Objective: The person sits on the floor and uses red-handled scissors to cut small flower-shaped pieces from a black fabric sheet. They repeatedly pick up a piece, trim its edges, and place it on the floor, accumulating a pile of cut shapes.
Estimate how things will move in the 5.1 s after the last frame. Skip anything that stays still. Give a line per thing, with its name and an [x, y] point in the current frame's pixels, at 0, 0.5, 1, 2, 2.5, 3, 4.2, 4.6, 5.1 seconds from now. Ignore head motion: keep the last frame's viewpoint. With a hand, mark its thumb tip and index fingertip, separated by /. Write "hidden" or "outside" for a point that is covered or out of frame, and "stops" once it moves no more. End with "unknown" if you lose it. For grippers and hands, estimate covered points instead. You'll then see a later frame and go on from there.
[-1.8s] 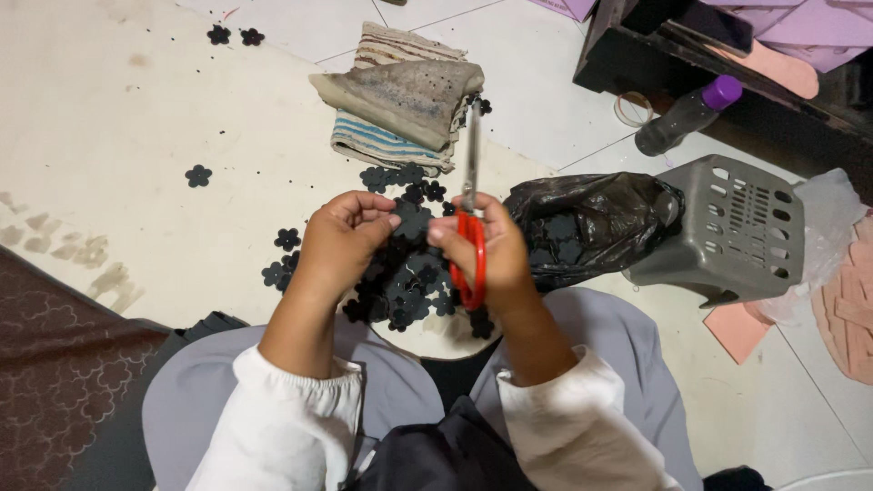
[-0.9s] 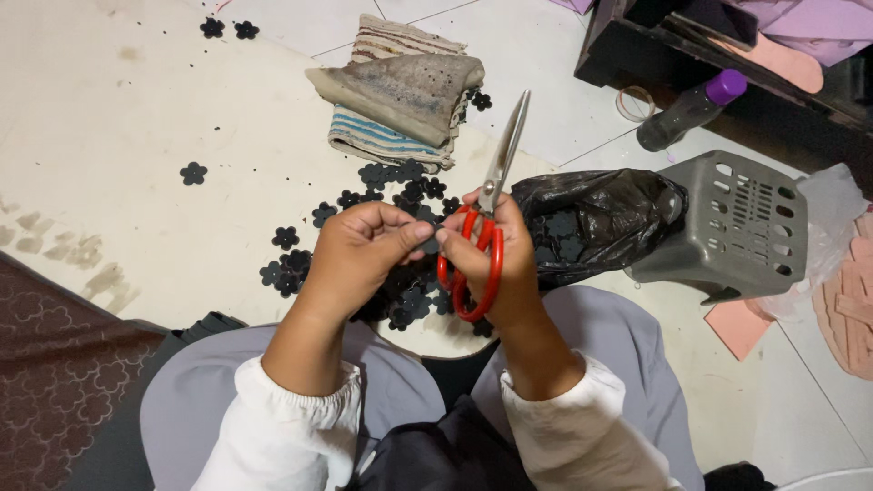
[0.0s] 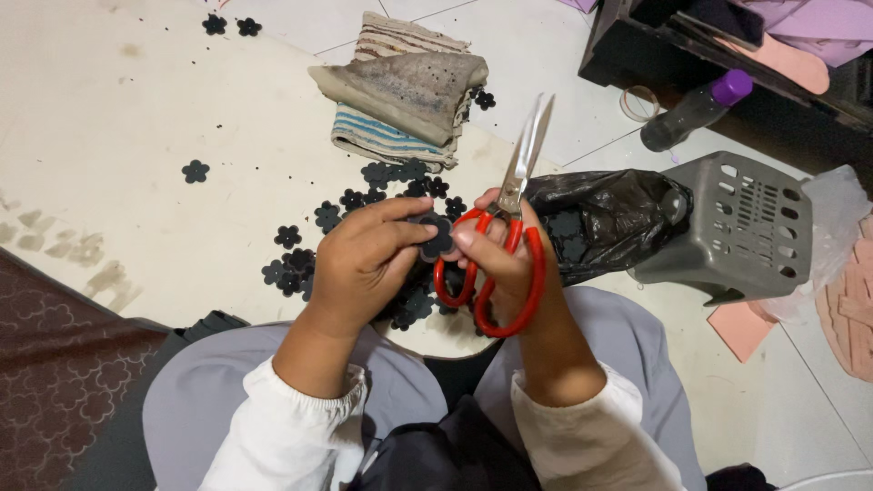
red-handled scissors: [506, 211] [497, 220] [503, 215] [509, 211] [511, 211] [469, 231] [440, 253] [442, 251] [487, 214]
black flower cutout: [435, 236] [438, 243] [443, 233] [439, 227] [439, 230] [402, 212] [399, 211] [398, 209] [435, 219]
left hand: [412, 244]/[424, 230] [414, 247]/[427, 235] [437, 238]/[439, 230] [427, 227]/[434, 227] [426, 223]/[430, 225] [395, 206]/[403, 207] [396, 200]/[398, 209] [394, 201]/[396, 208] [433, 224]/[443, 220]
right hand: [472, 231]/[481, 203] [452, 247]/[474, 210] [458, 243]/[479, 209] [464, 230]/[487, 201] [470, 226]/[486, 200] [438, 270]/[443, 224] [424, 273]/[420, 250] [427, 269]/[422, 253] [440, 242]/[462, 205]

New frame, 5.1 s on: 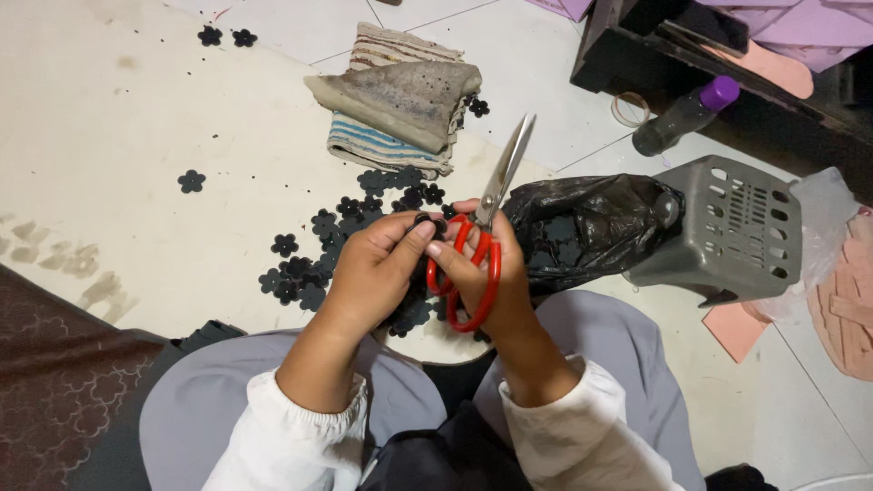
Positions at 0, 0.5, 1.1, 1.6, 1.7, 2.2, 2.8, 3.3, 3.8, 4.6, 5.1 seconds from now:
red-handled scissors: [483, 220] [544, 192] [536, 199] [484, 219] [486, 219] [504, 222] [511, 221] [500, 220] [505, 228] [521, 224] [522, 224]
black flower cutout: hidden hidden hidden [433, 238] [440, 245] [440, 243] [429, 234] [446, 254] [437, 250] [444, 246] [444, 246]
left hand: [429, 230]/[439, 226] [396, 230]/[391, 231] [390, 270]/[391, 269] [412, 248]/[415, 237] [426, 254]/[425, 235] [427, 229]/[437, 246] [427, 229]/[437, 245] [441, 266]/[444, 248] [442, 255]/[443, 244] [428, 249]/[439, 248] [416, 234]/[444, 247]
right hand: [436, 248]/[458, 211] [518, 219]/[537, 186] [511, 221]/[537, 197] [451, 248]/[462, 215] [454, 249]/[467, 215] [463, 248]/[475, 211] [482, 237]/[485, 211] [471, 242]/[470, 213] [461, 255]/[477, 218] [474, 249]/[493, 211] [474, 248]/[493, 209]

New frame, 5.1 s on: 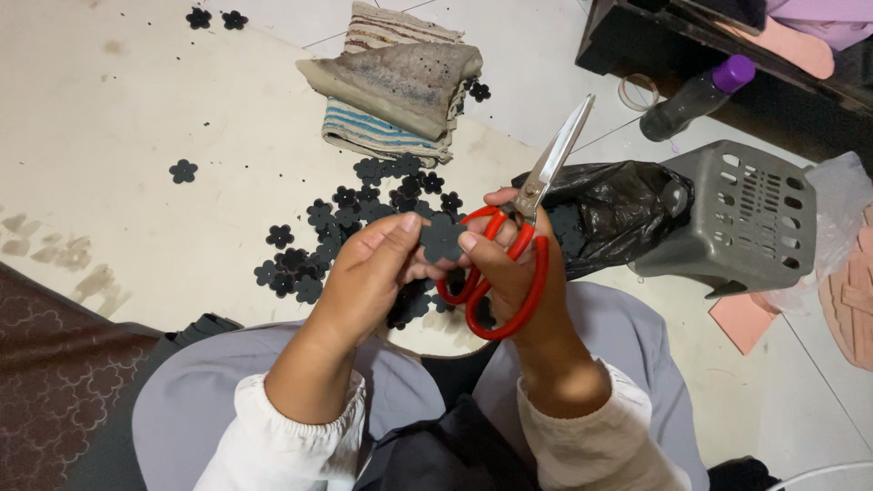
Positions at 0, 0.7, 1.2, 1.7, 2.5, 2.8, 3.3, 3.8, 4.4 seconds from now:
red-handled scissors: [522, 214] [508, 217] [512, 218] [465, 247] [470, 242] [472, 242] [510, 213] [516, 214] [576, 188]
black flower cutout: [442, 237] [443, 243] [442, 235] [417, 225] [410, 231] [412, 233] [428, 223] [456, 237] hidden
left hand: [413, 225]/[442, 238] [433, 253]/[438, 242] [426, 236]/[437, 239] [395, 219]/[405, 217] [388, 228]/[407, 223] [387, 228]/[405, 227] [400, 226]/[415, 228] [422, 246]/[434, 210] [390, 227]/[392, 221]
right hand: [473, 240]/[493, 199] [464, 244]/[479, 206] [467, 236]/[485, 207] [434, 286]/[470, 203] [450, 267]/[470, 205] [448, 262]/[468, 205] [498, 221]/[484, 195] [472, 245]/[486, 202] [576, 214]/[587, 183]

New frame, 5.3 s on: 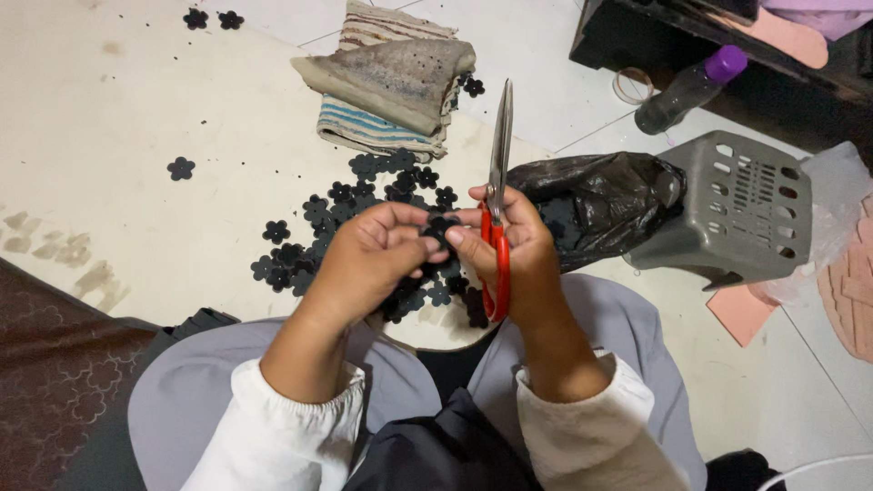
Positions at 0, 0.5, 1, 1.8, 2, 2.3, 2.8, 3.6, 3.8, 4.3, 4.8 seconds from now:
red-handled scissors: [494, 207] [509, 210] [518, 214] [515, 214] [512, 214] [517, 213] [506, 218] [504, 217] [508, 216] [512, 215] [526, 215]
black flower cutout: [442, 232] [449, 240] [444, 228] [439, 237] [432, 235] [435, 237] [433, 233] [428, 239] [432, 229] [444, 259] [445, 229]
left hand: [428, 240]/[429, 222] [434, 240]/[433, 229] [429, 222]/[430, 228] [433, 253]/[433, 247] [431, 256]/[440, 245] [411, 251]/[410, 186] [419, 235]/[423, 237] [394, 201]/[423, 236] [435, 235]/[432, 233] [431, 241]/[440, 259] [434, 243]/[433, 225]
right hand: [459, 235]/[475, 199] [465, 239]/[481, 204] [470, 237]/[486, 202] [472, 236]/[482, 206] [462, 243]/[479, 204] [462, 245]/[485, 207] [450, 245]/[472, 204] [451, 243]/[472, 211] [458, 237]/[477, 205] [457, 245]/[480, 208] [472, 229]/[494, 201]

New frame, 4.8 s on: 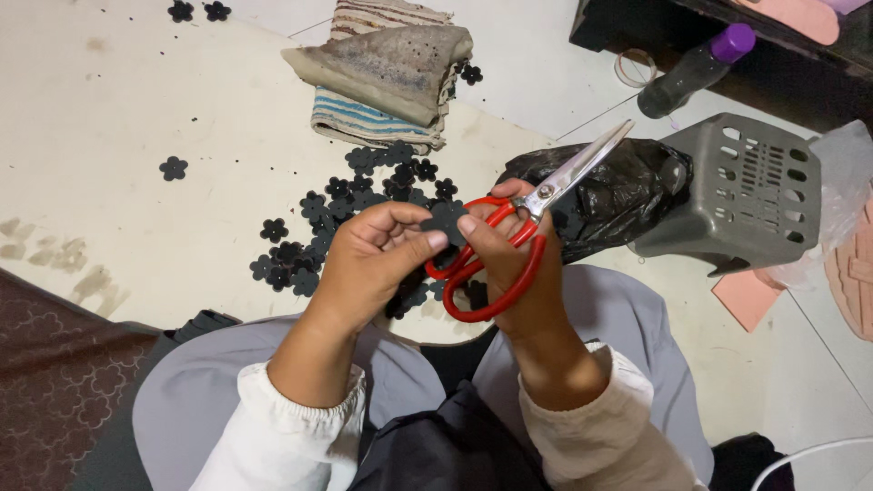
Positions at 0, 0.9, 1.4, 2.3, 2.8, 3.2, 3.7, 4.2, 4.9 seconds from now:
red-handled scissors: [529, 207] [517, 207] [520, 202] [521, 196] [505, 208] [515, 208] [468, 223] stops
black flower cutout: [446, 224] [438, 224] [431, 216] [433, 218] [433, 226] [437, 225] [405, 206] [406, 209] [407, 214]
left hand: [435, 238]/[434, 220] [430, 240]/[433, 236] [425, 231]/[424, 232] [424, 234]/[434, 231] [422, 234]/[433, 235] [426, 238]/[435, 229] [386, 205]/[398, 206] [389, 211]/[404, 221] [388, 216]/[404, 223]
right hand: [473, 224]/[496, 194] [458, 235]/[485, 196] [473, 229]/[491, 194] [480, 214]/[500, 180] [454, 231]/[478, 196] [461, 232]/[485, 198] [446, 256]/[476, 188] [446, 246]/[471, 190] [441, 240]/[463, 197]

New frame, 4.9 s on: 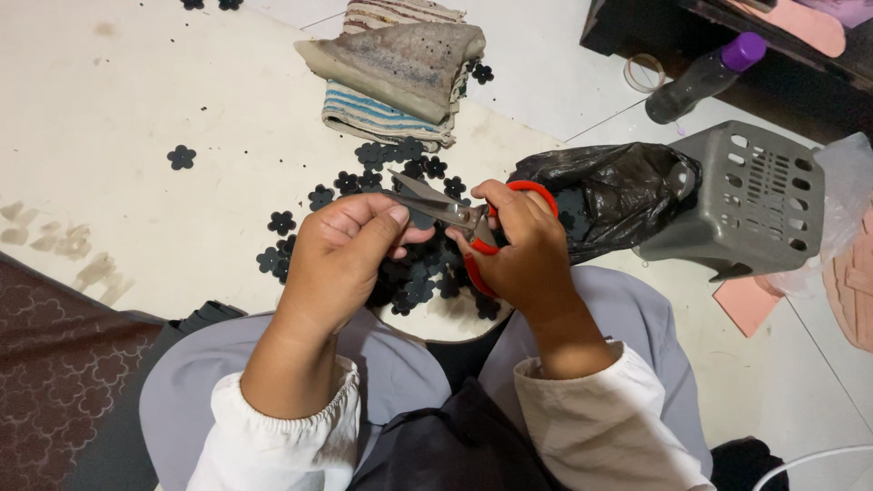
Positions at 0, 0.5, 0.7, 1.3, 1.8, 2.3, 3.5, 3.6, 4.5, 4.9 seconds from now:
red-handled scissors: [476, 222] [501, 204] [495, 209] [518, 207] [527, 205] [504, 210] [506, 195] stops
black flower cutout: [420, 210] [434, 221] [444, 245] [448, 224] [456, 236] [449, 233] hidden hidden hidden hidden
black flower cutout: hidden hidden hidden hidden hidden hidden [449, 226] [457, 225] [446, 216] [436, 207]
left hand: [401, 211]/[416, 219] [415, 220]/[427, 226] [426, 245]/[437, 248] [444, 255]/[437, 233] [442, 243]/[435, 241] [435, 222]/[438, 224] [436, 236]/[435, 214] [443, 237]/[443, 210] [434, 207]/[437, 212] [420, 198]/[426, 205]
right hand: [451, 238]/[476, 196] [477, 224]/[476, 197] [454, 241]/[467, 198] [474, 224]/[488, 191] [477, 226]/[489, 193] [463, 231]/[482, 196] [470, 225]/[485, 192] [469, 227]/[486, 195] [455, 228]/[480, 195] [462, 220]/[477, 195]

